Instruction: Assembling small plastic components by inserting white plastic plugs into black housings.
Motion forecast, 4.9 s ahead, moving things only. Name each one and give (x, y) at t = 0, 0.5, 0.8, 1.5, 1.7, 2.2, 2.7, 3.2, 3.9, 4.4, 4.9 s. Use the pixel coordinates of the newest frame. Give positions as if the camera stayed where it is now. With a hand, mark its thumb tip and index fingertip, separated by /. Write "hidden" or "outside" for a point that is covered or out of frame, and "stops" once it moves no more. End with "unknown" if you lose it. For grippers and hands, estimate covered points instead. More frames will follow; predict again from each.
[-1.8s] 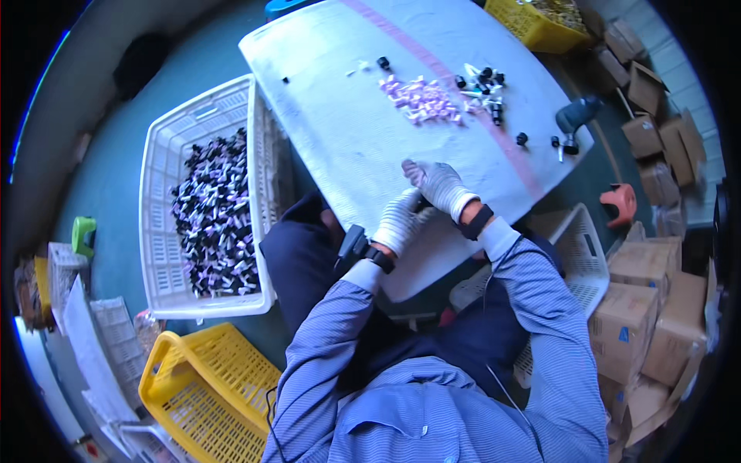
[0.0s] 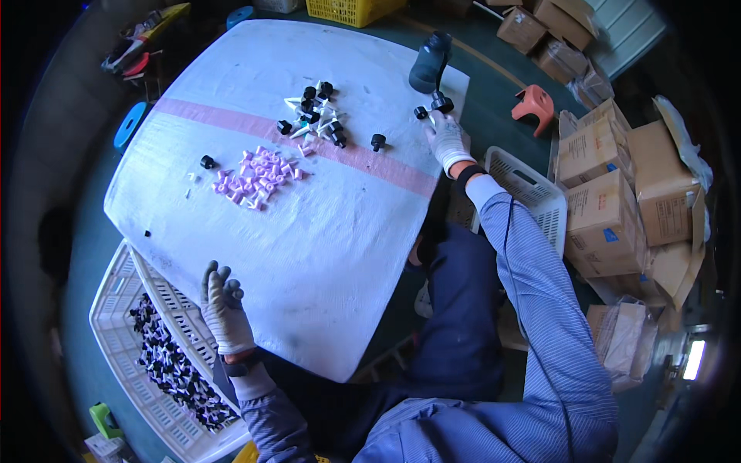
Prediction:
black plastic cap: (420, 112) (416, 116) (406, 122) (411, 144) (407, 145) (415, 158) stops
white plastic plug: (432, 119) hidden hidden hidden hidden (421, 136) (384, 138) (371, 174) (356, 250) (362, 255) (353, 253)
black plastic housing: (377, 141) (377, 141) (377, 141) (377, 141) (377, 141) (377, 141) (376, 142) (347, 180) (324, 256) (330, 257) (321, 259)
left hand: (212, 276)/(214, 264) (237, 262)/(240, 252) (246, 260)/(248, 250) (261, 263)/(261, 253) (265, 264)/(266, 253) (279, 261)/(280, 250) (300, 261)/(301, 251) (306, 260)/(306, 250) (321, 270)/(317, 259) (320, 268)/(322, 258) (316, 270)/(316, 260)
right hand: (429, 127)/(432, 118) (408, 118)/(428, 110) (401, 130)/(406, 117) (409, 152)/(412, 133) (408, 154)/(408, 135) (419, 144)/(415, 133) (380, 144)/(385, 133) (353, 186)/(352, 187) (331, 267)/(327, 260) (335, 271)/(333, 263) (324, 269)/(323, 265)

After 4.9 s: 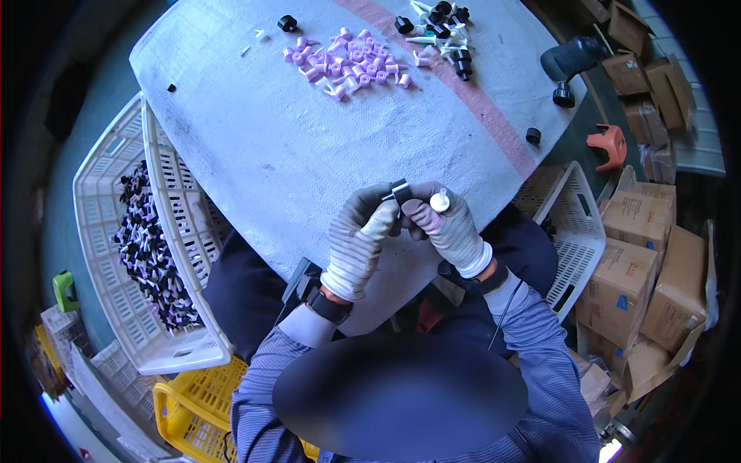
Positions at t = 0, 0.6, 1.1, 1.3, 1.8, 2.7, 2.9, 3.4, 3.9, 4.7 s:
white plastic plug: (440, 201) (413, 198) (401, 224) (409, 214) hidden hidden hidden hidden hidden hidden
black plastic housing: (401, 192) (368, 188) (393, 213) (389, 208) (390, 213) (391, 212) (387, 210) (388, 214) (382, 213) (387, 210)
left hand: (390, 204)/(390, 189) (359, 192)/(365, 182) (386, 217)/(386, 202) (384, 211)/(384, 198) (383, 218)/(382, 204) (385, 215)/(386, 197) (392, 218)/(395, 199) (391, 217)/(395, 204) (396, 219)/(402, 208) (405, 215)/(408, 198)
right hand: (404, 207)/(398, 200) (409, 205)/(406, 189) (402, 228)/(400, 202) (408, 220)/(402, 189) (398, 228)/(391, 203) (395, 225)/(384, 216) (397, 227)/(388, 221) (397, 231)/(395, 225) (394, 234)/(390, 221) (399, 227)/(396, 217)

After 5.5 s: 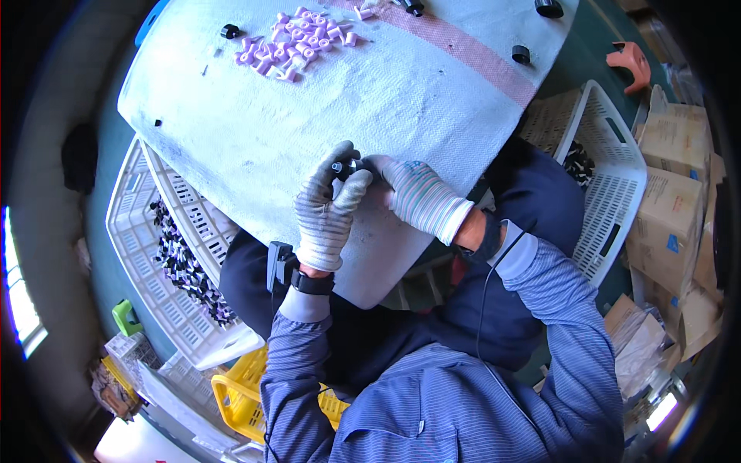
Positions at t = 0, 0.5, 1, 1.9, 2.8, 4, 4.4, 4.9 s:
black plastic housing: (346, 169) (318, 128) (324, 139) (316, 157) (328, 158) (335, 161) (333, 160) (330, 157)
pink plastic nozzle: (350, 38) (350, 38) (350, 38) (350, 38) (336, 126) (313, 164) (314, 160) (314, 154)
left hand: (365, 179)/(349, 148) (338, 141)/(317, 108) (338, 149)/(319, 124) (332, 164)/(317, 141) (338, 166)/(321, 144) (346, 172)/(328, 149) (342, 179)/(331, 158) (346, 177)/(336, 164)
right hand: (376, 186)/(371, 170) (385, 168)/(386, 154) (383, 173)/(383, 158) (377, 73)/(383, 61) (342, 120)/(341, 109) (307, 153)/(300, 141) (261, 166)/(300, 157) (269, 165)/(304, 161)

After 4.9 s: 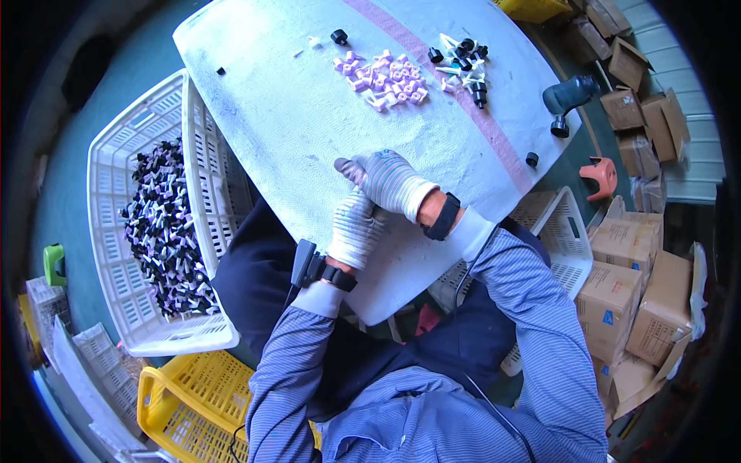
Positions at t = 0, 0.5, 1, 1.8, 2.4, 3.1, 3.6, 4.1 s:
black plastic housing: (384, 184) (381, 181) (387, 186) (286, 164) hidden hidden hidden hidden
pink plastic nozzle: (391, 175) (388, 172) (404, 187) (265, 157) hidden hidden hidden hidden
left hand: (386, 205)/(380, 192) (393, 191)/(382, 172) (398, 197)/(388, 181) (287, 169)/(295, 159) (293, 144)/(289, 124) (370, 153)/(377, 151) (379, 170)/(378, 164) (370, 170)/(363, 160)
right hand: (339, 166)/(356, 177) (372, 136)/(371, 143) (403, 178)/(397, 165) (434, 202)/(428, 200) (432, 213)/(424, 213) (442, 217)/(435, 216) (564, 256)/(559, 256) (492, 292)/(492, 291)

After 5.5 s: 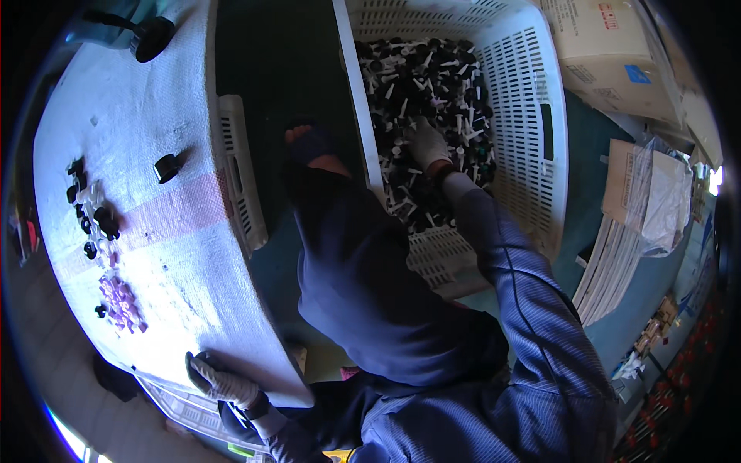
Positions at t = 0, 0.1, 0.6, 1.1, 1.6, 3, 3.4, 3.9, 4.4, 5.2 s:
black plastic housing: hidden hidden hidden hidden (211, 386) (186, 351) (186, 352) (175, 372) (178, 363) (176, 362)
white plastic plug: hidden hidden hidden (441, 123) (206, 376) (196, 345) (198, 344) (187, 351) (193, 359) (193, 367)
left hand: (193, 364)/(188, 354) (195, 365)/(189, 356) (194, 366)/(189, 358) (200, 350)/(192, 339) (235, 403)/(204, 365) (176, 358)/(177, 340) (177, 359)/(176, 340) (178, 380)/(168, 358) (179, 376)/(169, 352) (171, 366)/(172, 361)
right hand: (406, 131)/(415, 122) (391, 130)/(404, 127) (398, 156)/(404, 149) (421, 130)/(426, 135) (211, 391)/(209, 370) (197, 354)/(206, 337) (197, 353)/(206, 337) (198, 361)/(194, 350) (196, 370)/(197, 354) (203, 382)/(203, 362)

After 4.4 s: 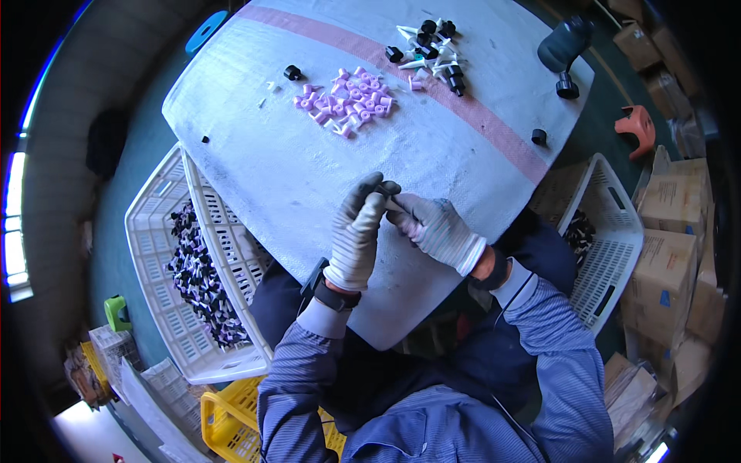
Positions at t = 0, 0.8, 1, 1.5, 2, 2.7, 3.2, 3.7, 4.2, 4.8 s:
black plastic housing: (386, 190) (382, 187) (420, 207) (523, 298) (542, 327) (540, 353) (536, 385) (525, 388) (504, 354) (490, 341)
white plastic plug: (396, 205) (422, 208) (459, 242) (535, 332) (548, 357) (538, 363) (534, 377) (519, 370) (504, 361) (493, 356)
left hand: (376, 196)/(379, 175) (363, 182)/(384, 182) (404, 201)/(421, 204) (511, 284)/(532, 293) (535, 314)/(552, 324) (532, 348)/(547, 342) (531, 398)/(549, 371) (526, 414)/(542, 387) (494, 357)/(514, 335) (479, 347)/(495, 325)
right hand: (392, 213)/(394, 206) (424, 225)/(420, 216) (464, 257)/(451, 258) (537, 349)/(522, 341) (548, 375)/(534, 363) (536, 377)/(522, 370) (531, 387)/(524, 372) (519, 390)/(529, 375) (504, 370)/(492, 373) (495, 366)/(479, 369)

